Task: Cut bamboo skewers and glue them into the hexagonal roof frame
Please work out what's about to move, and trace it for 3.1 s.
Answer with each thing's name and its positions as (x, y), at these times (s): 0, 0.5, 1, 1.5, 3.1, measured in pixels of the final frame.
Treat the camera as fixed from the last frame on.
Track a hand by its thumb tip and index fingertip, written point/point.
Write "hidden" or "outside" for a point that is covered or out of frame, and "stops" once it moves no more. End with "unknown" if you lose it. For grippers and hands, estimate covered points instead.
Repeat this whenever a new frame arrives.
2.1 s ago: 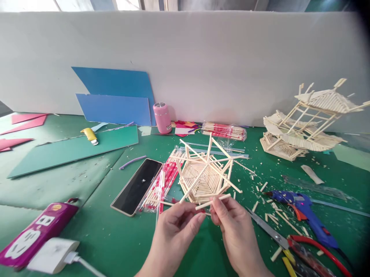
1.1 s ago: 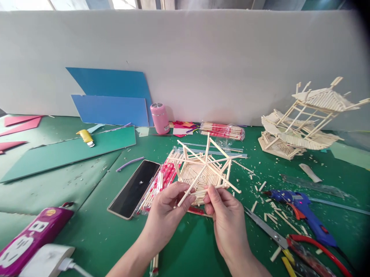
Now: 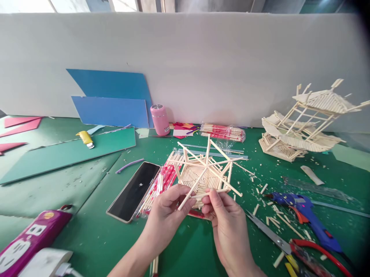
short bamboo stick: (208, 194) (208, 193) (209, 193) (209, 194) (235, 239)
left hand: (195, 200)/(196, 197) (194, 199)/(196, 200) (194, 198)/(197, 197) (195, 199)/(198, 198) (231, 247)/(229, 261)
right hand: (211, 192)/(206, 200) (211, 192)/(206, 199) (211, 191)/(206, 198) (212, 192)/(205, 198) (231, 243)/(225, 255)

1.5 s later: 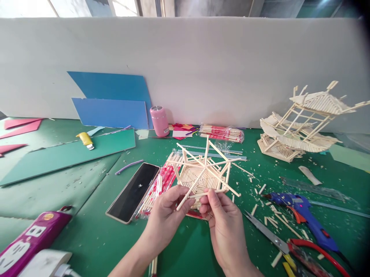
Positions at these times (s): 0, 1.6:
short bamboo stick: (207, 194) (232, 238)
left hand: (193, 199)/(196, 198) (228, 246)/(227, 260)
right hand: (210, 192)/(203, 198) (228, 242)/(222, 254)

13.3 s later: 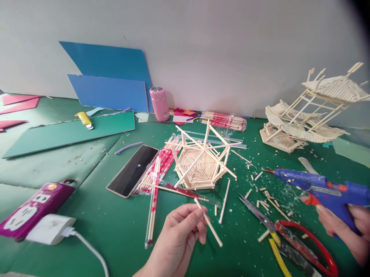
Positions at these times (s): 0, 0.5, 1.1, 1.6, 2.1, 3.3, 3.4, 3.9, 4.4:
short bamboo stick: (208, 222) (209, 225) (212, 223) (216, 212) (217, 188) (206, 178) (206, 177) (205, 176) (205, 174)
left hand: (205, 207)/(208, 213) (206, 210)/(210, 215) (207, 208)/(211, 217) (211, 202)/(212, 204) (206, 201)/(206, 199) (188, 182)/(188, 176) stops

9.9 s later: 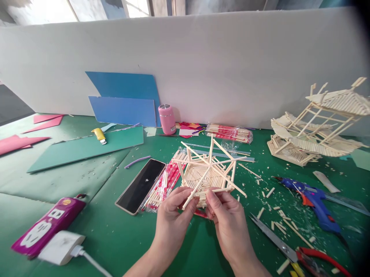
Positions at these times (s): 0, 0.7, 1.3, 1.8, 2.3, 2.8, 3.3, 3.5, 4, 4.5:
left hand: (199, 198)/(202, 199) (198, 199)/(203, 195) (198, 199)/(201, 197) (198, 199)/(201, 196) (198, 200)/(202, 195) (198, 199)/(201, 193) (196, 206)/(189, 187) (186, 211)/(179, 189) (221, 197)/(226, 191) (228, 190)/(229, 191)
right hand: (210, 192)/(205, 197) (209, 192)/(205, 197) (209, 193)/(204, 197) (209, 192)/(203, 198) (208, 190)/(205, 203) (208, 190)/(202, 200) (208, 195)/(200, 197) (219, 205)/(211, 207) (235, 195)/(235, 184) (227, 190)/(222, 187)

